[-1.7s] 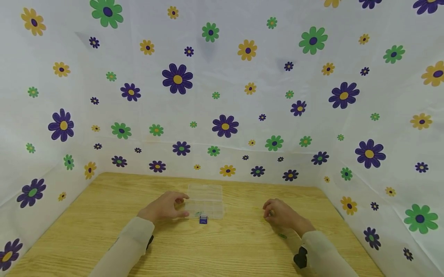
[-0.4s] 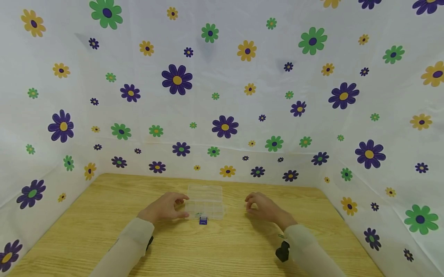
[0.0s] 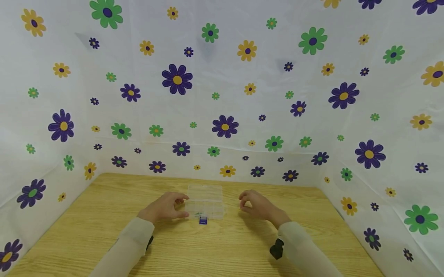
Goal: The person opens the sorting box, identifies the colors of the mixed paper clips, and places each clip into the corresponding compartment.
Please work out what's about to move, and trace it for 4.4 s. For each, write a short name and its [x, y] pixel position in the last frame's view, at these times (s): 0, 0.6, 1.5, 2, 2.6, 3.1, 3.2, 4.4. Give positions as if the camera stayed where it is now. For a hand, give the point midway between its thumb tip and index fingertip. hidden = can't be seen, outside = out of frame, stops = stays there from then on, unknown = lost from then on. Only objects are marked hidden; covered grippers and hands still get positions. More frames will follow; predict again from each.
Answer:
yellow paper clip: [240, 208] [230, 205] [215, 206] [211, 209] [211, 211] stops
right hand: [243, 207] [234, 204] [219, 205] [215, 208] [213, 207] [221, 204] [225, 204] [245, 207]

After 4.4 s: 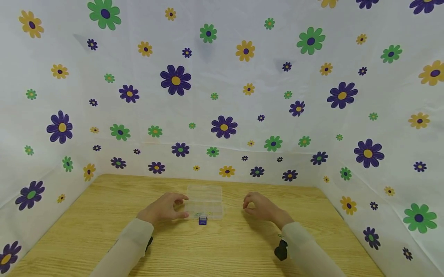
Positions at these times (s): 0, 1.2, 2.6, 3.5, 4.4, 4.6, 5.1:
blue paper clip: hidden hidden [271, 219] [257, 215] [247, 210] [243, 209] [236, 207]
right hand: [245, 208] [262, 213] [270, 218] [259, 212] [249, 208] [246, 208] [240, 207]

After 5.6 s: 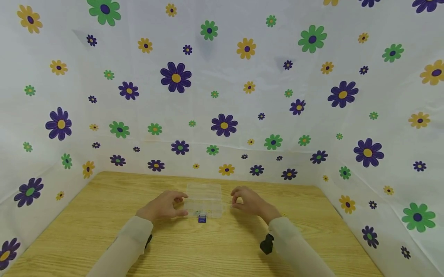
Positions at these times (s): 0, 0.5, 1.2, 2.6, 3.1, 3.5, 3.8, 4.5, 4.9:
blue paper clip: [230, 205] [222, 206] [217, 210] [216, 214] stops
right hand: [234, 204] [226, 204] [219, 206] [238, 204] [252, 206] [262, 209] [269, 212] [279, 218] [281, 219]

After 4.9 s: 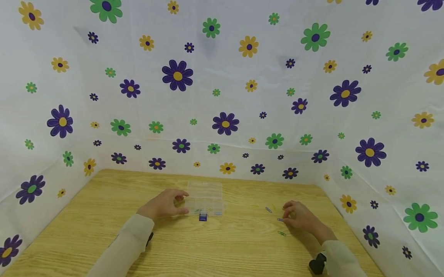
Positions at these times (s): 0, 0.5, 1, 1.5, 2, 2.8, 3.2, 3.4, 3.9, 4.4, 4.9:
blue paper clip: [280, 219] [280, 219] [280, 218] [272, 214] [265, 210] [258, 209] [255, 208] [254, 209] [250, 207] [246, 206] [242, 206]
right hand: [282, 218] [282, 219] [281, 217] [275, 212] [268, 209] [261, 208] [258, 207] [257, 207] [253, 206] [249, 205] [246, 205]

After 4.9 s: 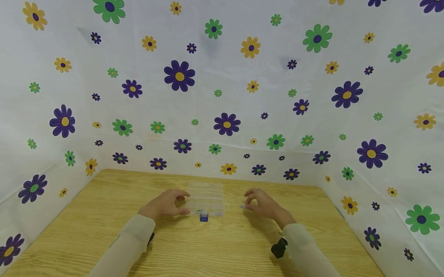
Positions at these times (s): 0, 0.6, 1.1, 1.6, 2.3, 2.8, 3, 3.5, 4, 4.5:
blue paper clip: [243, 206] [237, 205] [231, 205] [226, 206] [220, 207] [219, 211] stops
right hand: [247, 205] [241, 204] [236, 203] unknown

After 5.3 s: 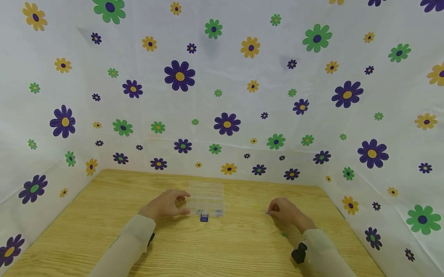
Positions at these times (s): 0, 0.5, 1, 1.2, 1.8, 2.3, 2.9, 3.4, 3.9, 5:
blue paper clip: [268, 212] [262, 210] [255, 208] [252, 207] [243, 206] [235, 205] [230, 206] [227, 207] [225, 207] [220, 207]
right hand: [269, 211] [263, 207] [255, 206] [253, 205] [245, 204] [239, 202] [233, 204] [230, 204] [228, 204] [224, 204]

